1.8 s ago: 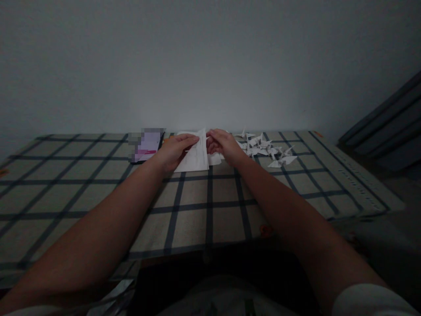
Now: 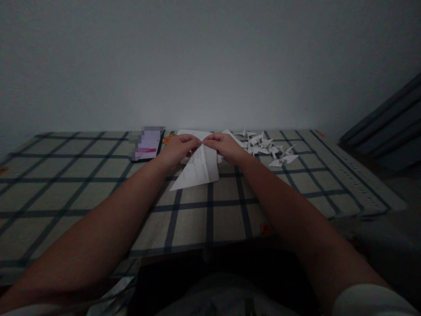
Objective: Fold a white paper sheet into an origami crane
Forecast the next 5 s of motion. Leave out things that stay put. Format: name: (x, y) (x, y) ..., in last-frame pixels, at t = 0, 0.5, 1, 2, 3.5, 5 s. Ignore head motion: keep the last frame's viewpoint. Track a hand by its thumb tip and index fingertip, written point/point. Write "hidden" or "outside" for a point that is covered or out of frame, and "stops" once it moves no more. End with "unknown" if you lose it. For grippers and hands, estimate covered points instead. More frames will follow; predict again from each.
white printed paper sheet: (199, 168) (198, 167) (197, 164) (197, 162) (197, 158) (197, 156)

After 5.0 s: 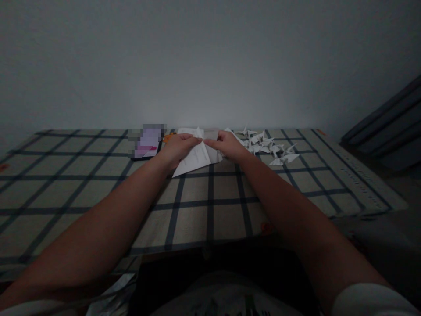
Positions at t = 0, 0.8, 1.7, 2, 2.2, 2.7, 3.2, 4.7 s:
white printed paper sheet: (197, 154) (197, 154) (198, 151) (198, 152) (198, 152) (197, 150) (195, 149) (192, 144)

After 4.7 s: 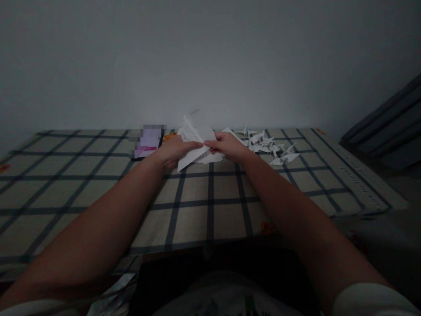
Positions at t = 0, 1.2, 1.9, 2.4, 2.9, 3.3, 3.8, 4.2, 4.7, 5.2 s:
white printed paper sheet: (192, 144) (189, 141) (190, 140) (191, 141) (191, 141) (192, 141) (210, 150) (208, 148) (203, 157) (203, 160)
white paper strip: (203, 126) (215, 127) (223, 127) (226, 138) (225, 139) hidden hidden hidden hidden hidden
left hand: (203, 147)/(204, 136) (200, 141)/(198, 135) (202, 140)/(200, 135) (203, 140)/(200, 137) (203, 140)/(201, 137) (201, 135)/(198, 133) (207, 143)/(205, 146) (205, 143)/(202, 143) (204, 145)/(201, 146) (202, 145)/(201, 147)
right hand: (203, 144)/(206, 145) (204, 140)/(207, 139) (227, 137)/(226, 125) (226, 142)/(231, 138) (222, 149)/(228, 146) (200, 137)/(202, 139) (210, 136)/(205, 134) (207, 134)/(208, 134) (205, 141)/(206, 144) (203, 144)/(205, 145)

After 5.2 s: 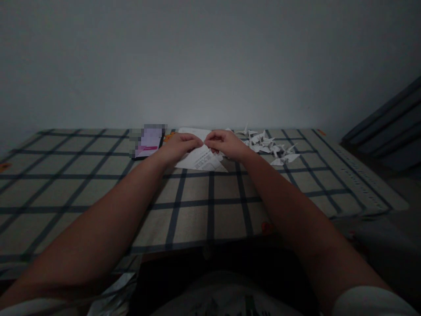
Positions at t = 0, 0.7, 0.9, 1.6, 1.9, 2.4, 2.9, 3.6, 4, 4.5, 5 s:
white printed paper sheet: (203, 160) (204, 158) (204, 158) (203, 150) (203, 150) (207, 157) (207, 159) (205, 154) (206, 147) (203, 145) (202, 146)
left hand: (203, 145)/(202, 147) (205, 146)/(204, 147) (205, 146)/(205, 147) (200, 139)/(202, 141) (201, 140)/(202, 141) (209, 148)/(207, 148) (209, 149)/(207, 151) (205, 146)/(202, 146) (203, 138)/(201, 142) (201, 134)/(195, 139) (201, 134)/(197, 138)
right hand: (204, 144)/(206, 145) (205, 143)/(206, 145) (205, 143)/(206, 145) (209, 135)/(212, 139) (208, 136)/(211, 140) (206, 141)/(207, 144) (205, 143)/(206, 145) (209, 134)/(211, 139) (228, 137)/(229, 142) (217, 129)/(218, 132) (212, 133)/(212, 137)

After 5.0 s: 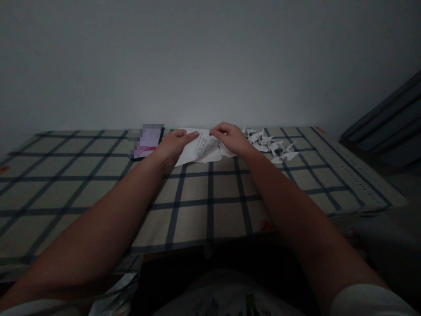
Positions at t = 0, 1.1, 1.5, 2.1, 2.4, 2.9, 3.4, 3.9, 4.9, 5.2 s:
white printed paper sheet: (201, 146) (195, 137) (193, 133) (197, 129) (196, 124) (200, 119) (204, 122) (205, 128) (205, 134) (207, 136)
left hand: (199, 134)/(196, 137) (181, 117)/(187, 125) (179, 115)/(187, 124) (175, 121)/(182, 124) (179, 128)/(186, 125) (184, 116)/(190, 121) (192, 124)/(182, 128) (196, 133)/(191, 131) (200, 136)/(196, 129) (202, 137)/(200, 134)
right hand: (210, 132)/(211, 136) (209, 148)/(208, 142) (208, 141)/(210, 141) (210, 128)/(210, 128) (213, 122)/(214, 125) (214, 122)/(219, 126) (219, 121)/(224, 126) (221, 129)/(225, 131) (207, 134)/(206, 134) (206, 134)/(209, 136)

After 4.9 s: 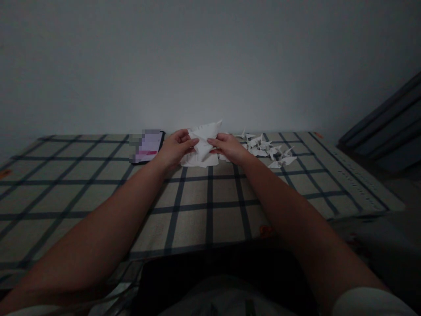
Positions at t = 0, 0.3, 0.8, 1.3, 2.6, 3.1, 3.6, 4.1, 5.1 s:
white printed paper sheet: (205, 140) (207, 142) (207, 143) (207, 141) (210, 148) (211, 151) (204, 138) (202, 137) (195, 132)
left hand: (200, 141)/(196, 134) (202, 142)/(200, 139) (201, 141)/(199, 142) (199, 140)/(199, 141) (203, 148)/(201, 151) (204, 150)/(201, 153) (197, 139)/(196, 144) (199, 143)/(194, 145) (191, 139)/(187, 141)
right hand: (206, 139)/(206, 139) (206, 139)/(209, 141) (206, 141)/(210, 142) (209, 135)/(215, 142) (215, 128)/(218, 134) (220, 127)/(222, 132) (207, 137)/(209, 143) (208, 137)/(213, 148) (211, 134)/(211, 137)

